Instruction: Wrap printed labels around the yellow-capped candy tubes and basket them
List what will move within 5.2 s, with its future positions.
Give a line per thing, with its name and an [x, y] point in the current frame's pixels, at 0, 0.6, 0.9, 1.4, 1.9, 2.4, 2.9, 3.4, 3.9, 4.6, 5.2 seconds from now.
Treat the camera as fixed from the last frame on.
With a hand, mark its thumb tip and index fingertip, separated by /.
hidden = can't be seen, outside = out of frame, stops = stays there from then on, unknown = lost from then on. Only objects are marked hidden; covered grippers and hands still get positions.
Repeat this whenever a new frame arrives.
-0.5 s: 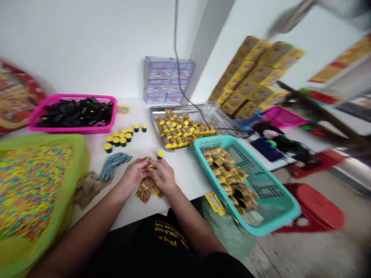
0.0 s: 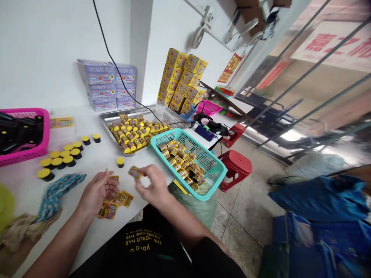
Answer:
black candy tube with yellow cap: [97, 138] [97, 138] [97, 138] [97, 138] [97, 138] [97, 138] [98, 141] [101, 158] [109, 175] [117, 178] [115, 188]
yellow printed label sleeve: hidden [108, 186] [108, 186] [103, 184] [97, 183] [96, 184] [85, 179] [86, 184] [92, 187] [95, 188] [97, 191]
left hand: [112, 173]/[112, 175] [85, 177]/[75, 183] [72, 184]/[70, 184] [108, 180]/[103, 183] [107, 182]/[104, 182] [105, 179]/[99, 183] [97, 174]/[93, 179] [99, 178]/[96, 183] [108, 185]/[100, 188] [105, 182]/[105, 184] [108, 185]/[109, 188]
right hand: [139, 178]/[138, 171] [185, 164]/[189, 159] [140, 190]/[141, 188] [122, 180]/[126, 182] [105, 183]/[108, 179] [112, 179]/[114, 178] [96, 144]/[95, 138] [92, 157]/[100, 154] [101, 175]/[110, 173] [109, 177]/[114, 176] [107, 191]/[117, 184]

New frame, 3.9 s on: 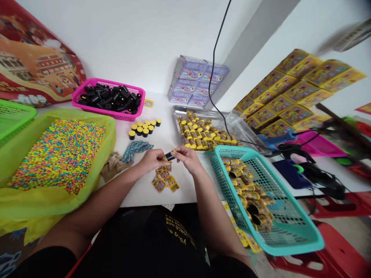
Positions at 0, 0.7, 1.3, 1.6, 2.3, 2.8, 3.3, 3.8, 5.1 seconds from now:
black candy tube with yellow cap: [170, 156] [177, 162] [172, 169] [173, 169] [180, 165] [175, 165] [173, 163] [174, 160] [178, 167]
yellow printed label sleeve: [163, 158] [166, 160] [169, 164] [169, 164] [171, 166] [169, 165] [169, 165] [169, 162] [167, 162]
left hand: [169, 164]/[162, 162] [169, 160]/[166, 161] [172, 164]/[168, 166] [172, 165]/[166, 169] [171, 170]/[164, 167] [172, 170]/[169, 169] [172, 166]/[169, 167] [172, 164]/[169, 166] [172, 156]/[168, 162]
right hand: [171, 153]/[175, 155] [177, 158]/[179, 159] [171, 168]/[177, 167] [171, 170]/[177, 167] [181, 161]/[183, 161] [175, 160]/[178, 161] [174, 159]/[179, 161] [176, 156]/[180, 158] [178, 160]/[180, 158]

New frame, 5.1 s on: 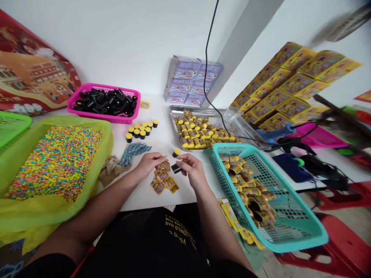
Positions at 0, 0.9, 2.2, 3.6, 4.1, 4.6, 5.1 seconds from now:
black candy tube with yellow cap: [176, 168] [179, 165] [172, 165] [170, 168] [172, 169] [172, 166] [166, 165]
left hand: [168, 158]/[165, 163] [171, 170]/[163, 169] [173, 170]/[168, 167] [174, 166]/[167, 168] [172, 163]/[167, 169] [167, 155]/[171, 168] [166, 159]/[168, 160]
right hand: [175, 161]/[177, 158] [181, 159]/[181, 161] [169, 161]/[174, 164] [168, 172]/[169, 166] [171, 174]/[169, 164] [170, 168]/[172, 161] [167, 168]/[167, 160]

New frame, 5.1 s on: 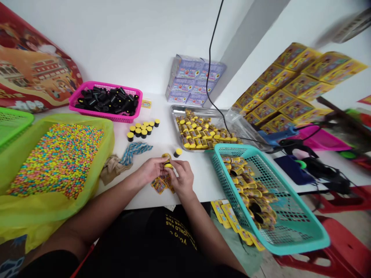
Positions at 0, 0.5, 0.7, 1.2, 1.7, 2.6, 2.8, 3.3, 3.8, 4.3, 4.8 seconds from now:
black candy tube with yellow cap: [168, 164] [167, 165] [166, 165] [166, 165] [167, 165] [174, 169] [199, 169] hidden hidden hidden hidden
yellow printed label sleeve: [166, 159] [167, 160] [166, 160] [167, 161] [168, 162] [174, 169] [198, 169] hidden hidden hidden hidden
left hand: [168, 159]/[170, 160] [167, 156]/[168, 160] [168, 156]/[168, 160] [168, 156]/[170, 160] [170, 159]/[168, 163] [178, 166]/[173, 162] [176, 164]/[172, 159] [162, 157]/[154, 161] [136, 151]/[135, 151] [164, 159]/[161, 163] [170, 165]/[161, 167]
right hand: [169, 168]/[169, 160] [167, 167]/[166, 159] [168, 167]/[165, 161] [169, 168]/[167, 161] [169, 168]/[167, 163] [171, 172]/[173, 165] [200, 177]/[199, 167] [255, 192]/[256, 187] [178, 173]/[179, 175] [167, 165]/[171, 167] [168, 168]/[172, 166]

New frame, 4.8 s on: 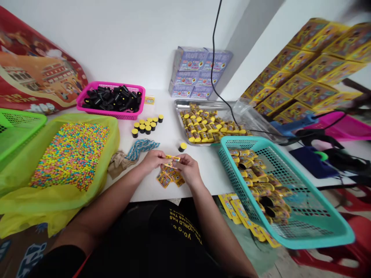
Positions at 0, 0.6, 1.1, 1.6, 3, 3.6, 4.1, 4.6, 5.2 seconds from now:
black candy tube with yellow cap: [161, 118] [161, 118] [160, 119] [169, 143] [171, 155] [172, 154] [171, 155] [168, 156] [165, 156]
yellow printed label sleeve: [172, 159] [162, 152] [162, 152] [163, 153] [165, 156] [166, 157] [165, 159] [162, 153] [163, 151]
left hand: [174, 159]/[165, 162] [162, 148]/[161, 154] [166, 152]/[159, 153] [168, 153]/[161, 153] [168, 154]/[165, 156] [169, 157]/[166, 157] [167, 153]/[166, 156] [164, 151]/[164, 151] [164, 150]/[166, 151]
right hand: [172, 162]/[176, 160] [167, 140]/[169, 139] [153, 127]/[153, 126] [167, 135]/[173, 136] [165, 149]/[173, 151] [172, 151]/[176, 151] [168, 157]/[171, 152] [165, 159]/[166, 150] [165, 159]/[164, 151]

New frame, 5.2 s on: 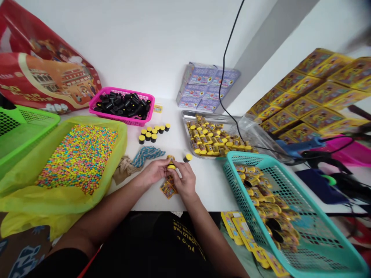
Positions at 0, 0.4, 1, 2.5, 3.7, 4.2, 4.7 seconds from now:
left hand: [171, 160]/[172, 161] [171, 158]/[172, 162] [173, 161]/[173, 163] [175, 163]/[173, 164] [167, 160]/[161, 162] [170, 169]/[166, 165] [170, 169]/[167, 168]
right hand: [172, 169]/[172, 161] [173, 170]/[172, 163] [175, 169]/[173, 164] [175, 170]/[171, 167] [277, 199]/[284, 204] [191, 179]/[191, 182] [175, 169]/[178, 168]

